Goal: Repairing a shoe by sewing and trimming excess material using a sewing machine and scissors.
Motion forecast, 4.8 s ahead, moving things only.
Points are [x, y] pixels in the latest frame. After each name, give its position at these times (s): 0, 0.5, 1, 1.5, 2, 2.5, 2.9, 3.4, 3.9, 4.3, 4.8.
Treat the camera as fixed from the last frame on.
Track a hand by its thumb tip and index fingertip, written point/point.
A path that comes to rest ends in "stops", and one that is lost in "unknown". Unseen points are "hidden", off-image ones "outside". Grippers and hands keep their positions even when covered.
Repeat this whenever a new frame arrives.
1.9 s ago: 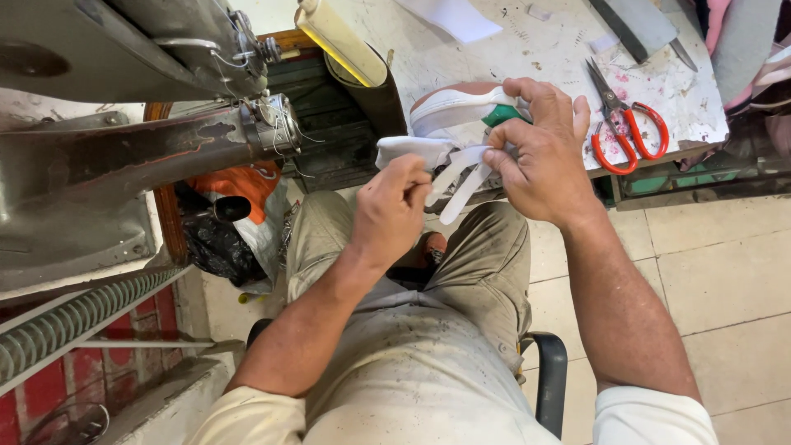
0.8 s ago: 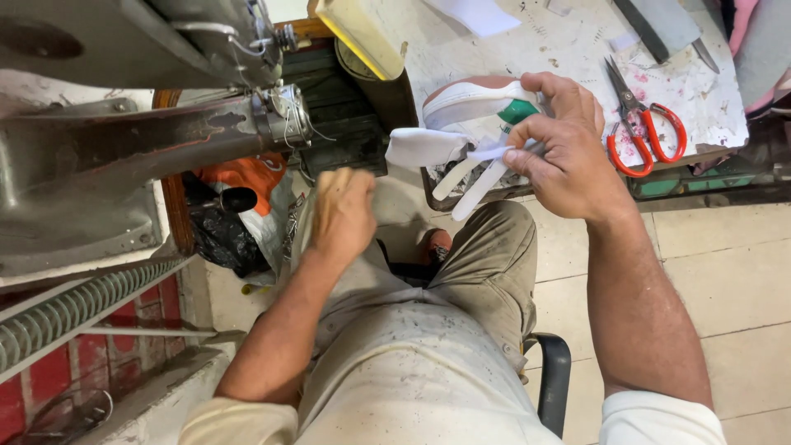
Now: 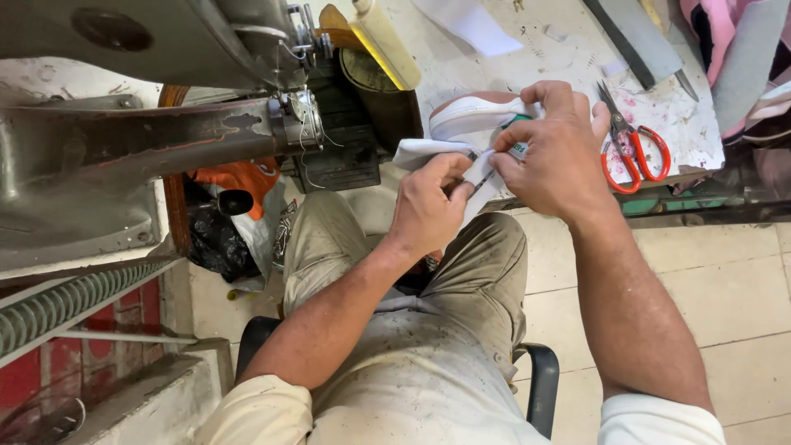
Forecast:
white and green sneaker: [492, 138] [492, 139] [502, 139] [501, 141] [499, 141] [503, 126] [500, 120] [506, 147] stops
left hand: [469, 187]/[471, 166] [472, 176]/[470, 171] [470, 175]/[471, 164] [455, 198]/[460, 173] [459, 204]/[462, 181] [471, 171]/[470, 168] [495, 179]/[491, 161] [497, 150]/[505, 87] [498, 138]/[509, 82] [504, 135]/[506, 90] [496, 127]/[505, 79]
right hand: [493, 160]/[498, 155] [485, 159]/[508, 142] [489, 168]/[485, 168] [487, 162]/[485, 170] [488, 161]/[483, 169] [495, 167]/[491, 160] [523, 129]/[511, 130] [502, 130]/[508, 131] [504, 136]/[508, 136] [506, 130]/[516, 128] [524, 145]/[526, 130]

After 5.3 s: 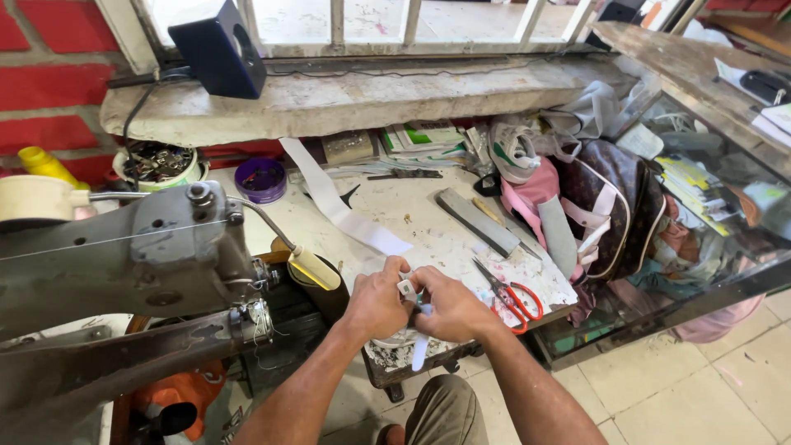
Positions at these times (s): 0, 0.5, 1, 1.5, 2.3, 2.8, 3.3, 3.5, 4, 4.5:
white and green sneaker: [412, 316] [413, 314] [421, 303] [417, 308] [415, 316] [417, 315] [416, 314] [418, 317] [419, 320] [421, 313]
left hand: [410, 306]/[405, 274] [411, 305]/[403, 273] [411, 306]/[405, 276] [409, 302]/[402, 275] [409, 295]/[414, 283] [405, 285]/[407, 278] [406, 290]/[406, 283] [404, 292]/[403, 286] [411, 303]/[408, 293] [408, 297]/[412, 301]
right hand: [416, 322]/[413, 297] [432, 348]/[413, 314] [424, 278]/[434, 273] [426, 304]/[409, 291] [419, 299]/[416, 300] [419, 296]/[413, 297] [420, 298]/[414, 300] [418, 300]/[412, 303] [416, 303]/[416, 307] [427, 300]/[425, 296]

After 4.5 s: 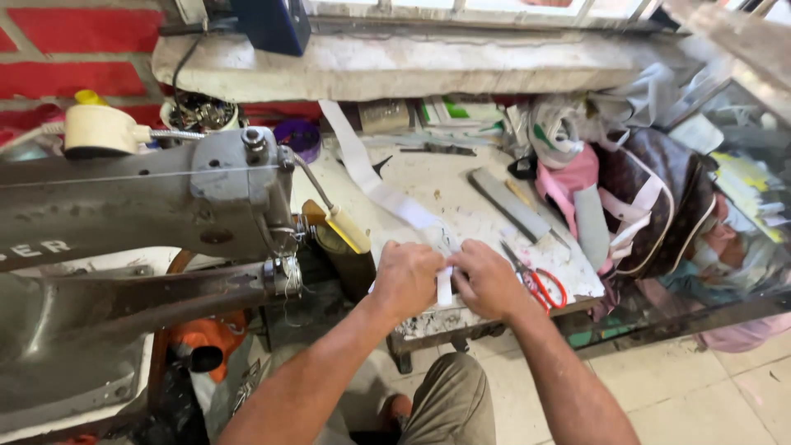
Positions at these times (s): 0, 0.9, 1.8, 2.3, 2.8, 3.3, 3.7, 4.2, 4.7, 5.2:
white and green sneaker: [446, 287] [449, 310] [451, 308] [449, 300] [450, 298] [447, 288] [445, 286] [446, 282] stops
left hand: [435, 269]/[438, 273] [435, 323]/[436, 332] [440, 322]/[439, 328] [441, 315]/[436, 325] [439, 313]/[433, 323] [439, 313]/[449, 316] [431, 302]/[440, 299] [435, 269]/[435, 239] [433, 261]/[421, 229] [426, 262]/[424, 227]
right hand: [453, 275]/[452, 271] [452, 332]/[450, 332] [448, 327]/[449, 329] [448, 323]/[449, 320] [447, 324]/[449, 320] [449, 308]/[450, 307] [451, 299]/[452, 303] [450, 271]/[448, 268] [445, 261]/[436, 257] [444, 260]/[438, 256]

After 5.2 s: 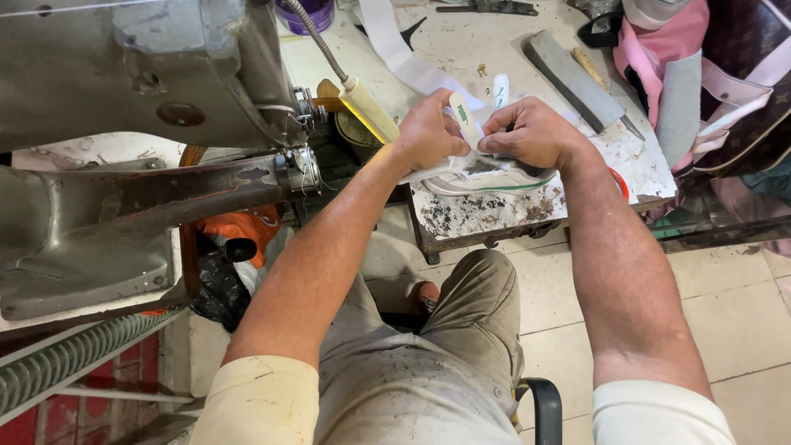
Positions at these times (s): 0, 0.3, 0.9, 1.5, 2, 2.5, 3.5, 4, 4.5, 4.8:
white and green sneaker: [486, 171] [483, 171] [485, 171] [484, 172] [485, 171] [487, 172] [493, 159] [502, 202] stops
red-handled scissors: [617, 182] [617, 182] [617, 182] [617, 182] [617, 182] [617, 182] [603, 188] [556, 328] [507, 310] [503, 304]
left hand: [463, 152]/[462, 109] [456, 142]/[466, 116] [468, 145]/[472, 126] [472, 143]/[471, 128] [477, 150]/[473, 135] [479, 149]/[468, 140] [472, 141]/[473, 157] [499, 240]/[498, 243] stops
right hand: [484, 149]/[477, 145] [483, 149]/[478, 144] [483, 153]/[480, 143] [485, 149]/[479, 137] [487, 144]/[480, 137] [488, 144]/[484, 136] [610, 222]/[597, 205] [530, 347]/[546, 301] [485, 315]/[496, 299] [485, 305]/[492, 296]

